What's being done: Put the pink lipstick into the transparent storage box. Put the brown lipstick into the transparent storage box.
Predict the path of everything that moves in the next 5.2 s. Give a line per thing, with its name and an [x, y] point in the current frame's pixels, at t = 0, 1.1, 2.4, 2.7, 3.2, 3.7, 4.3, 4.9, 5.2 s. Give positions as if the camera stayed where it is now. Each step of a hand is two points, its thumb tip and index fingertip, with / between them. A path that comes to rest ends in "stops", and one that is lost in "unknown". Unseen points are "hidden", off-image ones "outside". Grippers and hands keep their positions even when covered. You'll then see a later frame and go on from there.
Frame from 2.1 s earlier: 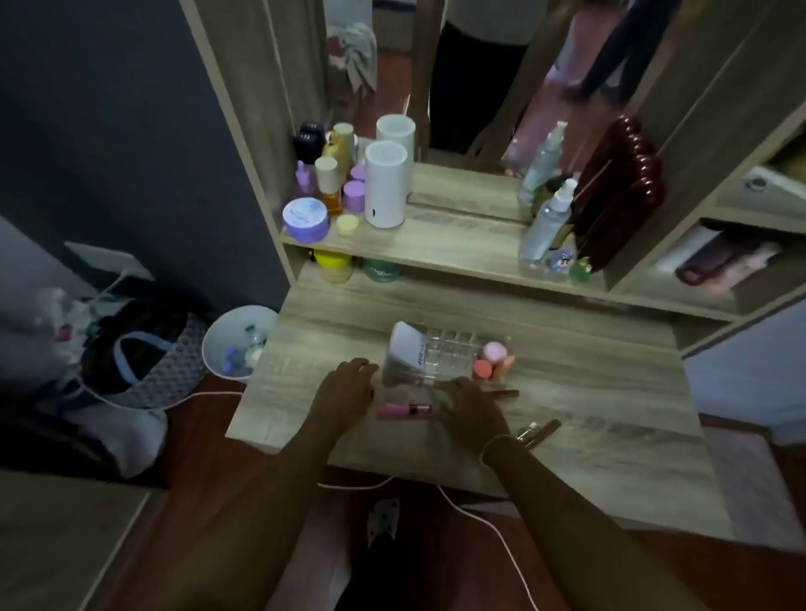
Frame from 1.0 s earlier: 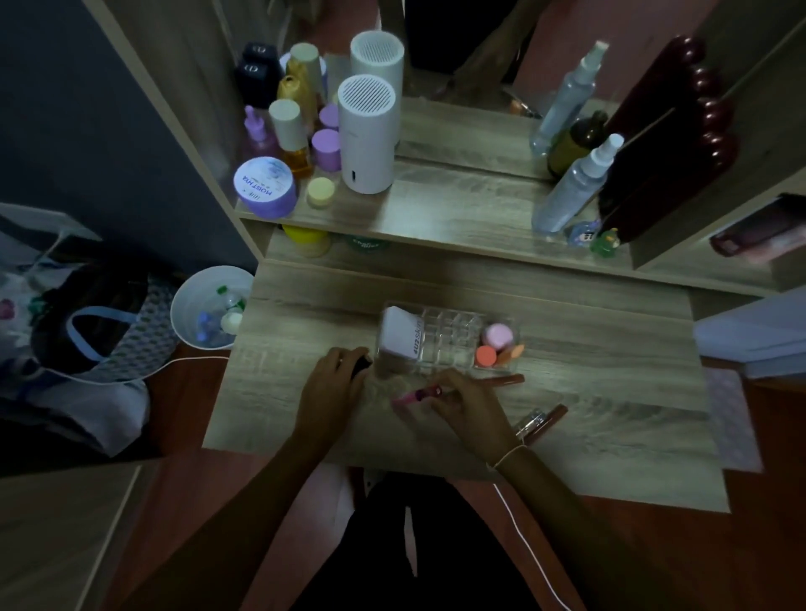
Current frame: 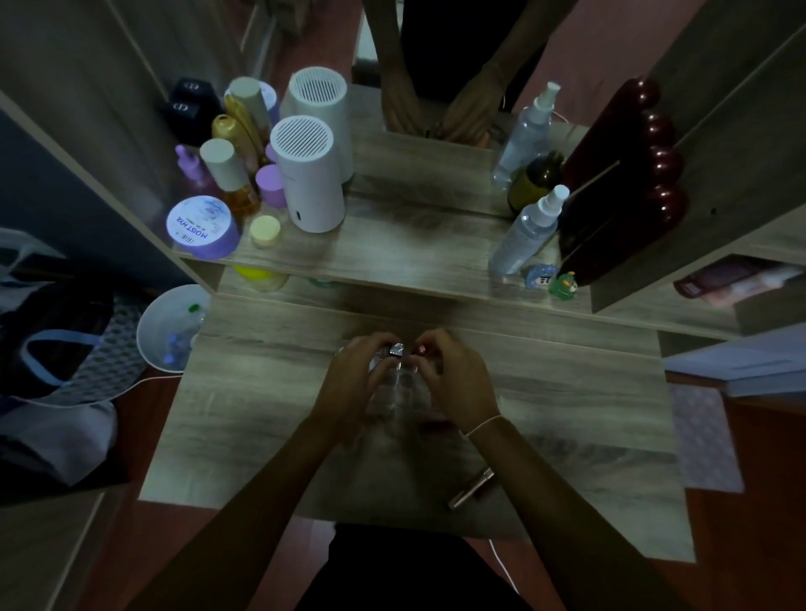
reddish-brown lipstick: [436, 426] [436, 426] hidden hidden hidden [496, 409] [419, 333] [389, 362] [381, 364]
brown lipstick: [485, 488] [485, 488] [498, 477] [523, 475] [531, 460] [545, 410] [466, 347] [441, 361] [437, 358]
left hand: [393, 356]/[398, 339] [388, 362]/[386, 347] [474, 451]/[473, 435] [486, 451]/[477, 432] [507, 452]/[516, 415] [509, 422]/[513, 403] [424, 348]/[430, 330] [402, 373]/[402, 357] [389, 374]/[389, 360]
right hand: [412, 359]/[416, 345] [404, 368]/[411, 349] [513, 451]/[533, 451] [527, 443]/[539, 444] [533, 434]/[544, 423] [552, 389]/[558, 372] [459, 351]/[462, 336] [441, 366]/[437, 351] [436, 366]/[434, 350]

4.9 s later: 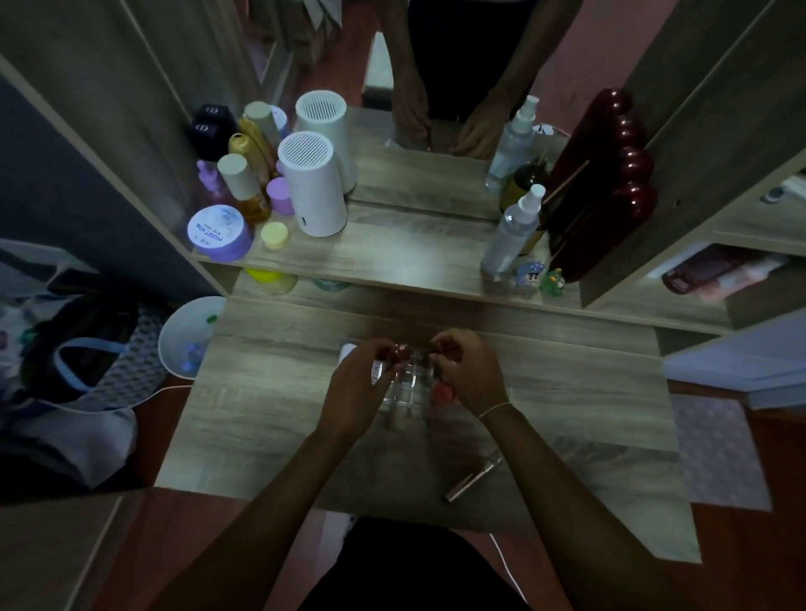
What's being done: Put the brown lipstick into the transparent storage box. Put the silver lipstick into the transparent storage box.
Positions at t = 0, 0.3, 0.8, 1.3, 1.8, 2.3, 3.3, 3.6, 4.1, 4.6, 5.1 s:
silver lipstick: [474, 477] [474, 477] [474, 477] [474, 477] [474, 477] [472, 476] [432, 392] [420, 373] [425, 372] [419, 364] [420, 366]
left hand: [399, 365]/[399, 349] [387, 367]/[387, 353] [390, 370]/[392, 355] [391, 370]/[387, 354] [410, 446]/[412, 411] [418, 446]/[406, 401] [391, 448]/[385, 404] stops
right hand: [436, 360]/[432, 345] [432, 360]/[430, 345] [429, 360]/[427, 347] [430, 360]/[430, 345] [519, 394]/[532, 367] [474, 455]/[499, 447] [427, 399]/[434, 379] [407, 379]/[409, 358] [403, 381]/[411, 359] [393, 374]/[408, 354] [424, 316]/[422, 311]

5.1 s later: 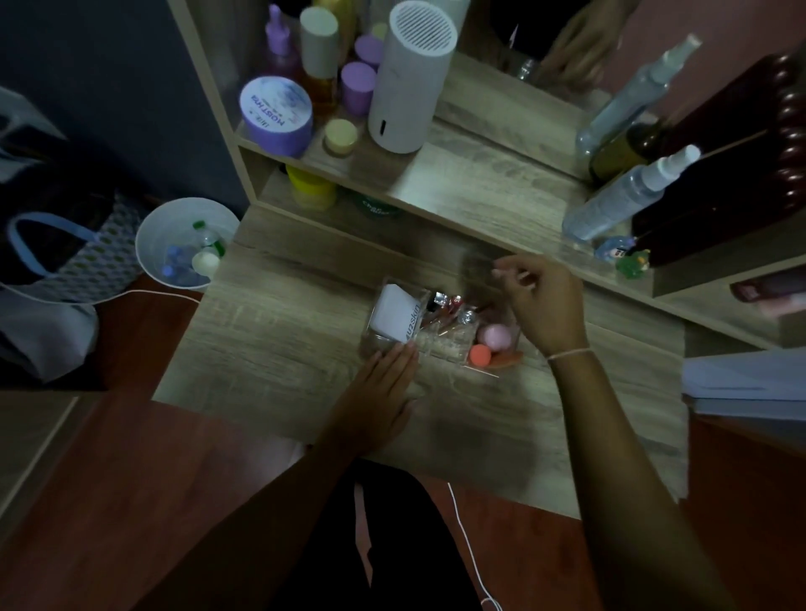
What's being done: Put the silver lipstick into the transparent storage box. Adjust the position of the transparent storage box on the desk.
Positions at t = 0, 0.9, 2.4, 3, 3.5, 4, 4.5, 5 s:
transparent storage box: [443, 328] [443, 328] [443, 328] [443, 328] [443, 328] [510, 371] [562, 376] [584, 359]
left hand: [415, 399]/[415, 354] [417, 399]/[416, 354] [379, 364]/[350, 331] [387, 368]/[360, 339] [397, 368]/[385, 338] [451, 378]/[433, 365] [508, 375]/[493, 365] [520, 363]/[514, 348]
right hand: [499, 272]/[495, 266] [468, 295]/[463, 294] [478, 414]/[515, 385] [470, 404]/[504, 372] [497, 415]/[520, 387] [563, 428]/[572, 410] [603, 427]/[627, 415] [626, 408]/[638, 396]

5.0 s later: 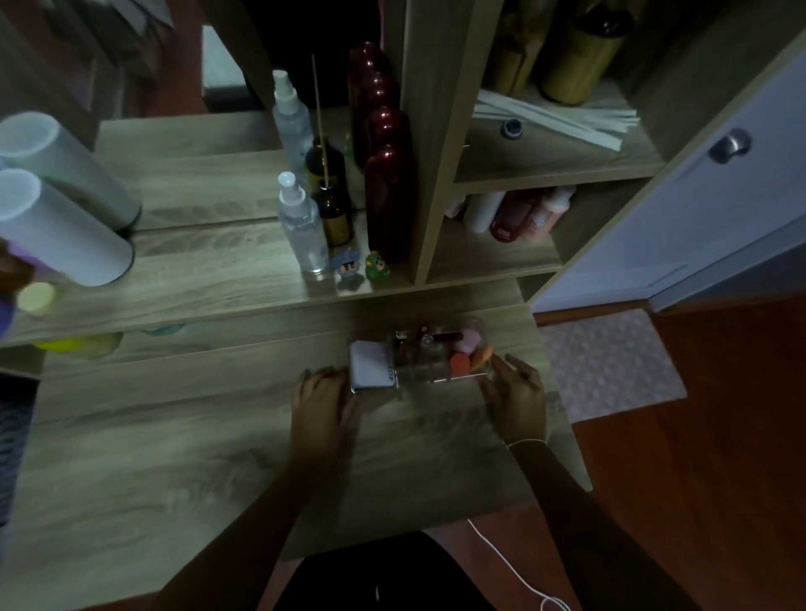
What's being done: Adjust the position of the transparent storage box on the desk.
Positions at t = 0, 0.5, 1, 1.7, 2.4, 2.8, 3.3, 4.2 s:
left hand: [354, 395]/[347, 382] [359, 388]/[348, 361] [374, 428]/[358, 394] [369, 428]/[355, 401] [366, 438]/[356, 398] [367, 436]/[356, 398] [369, 426]/[359, 386] [374, 431]/[358, 387]
right hand: [480, 382]/[490, 364] [483, 377]/[490, 362] [483, 363]/[487, 347] [453, 333]/[450, 326] [448, 326]/[444, 320] [472, 330]/[472, 310] [467, 401]/[492, 364] [468, 399]/[495, 370]

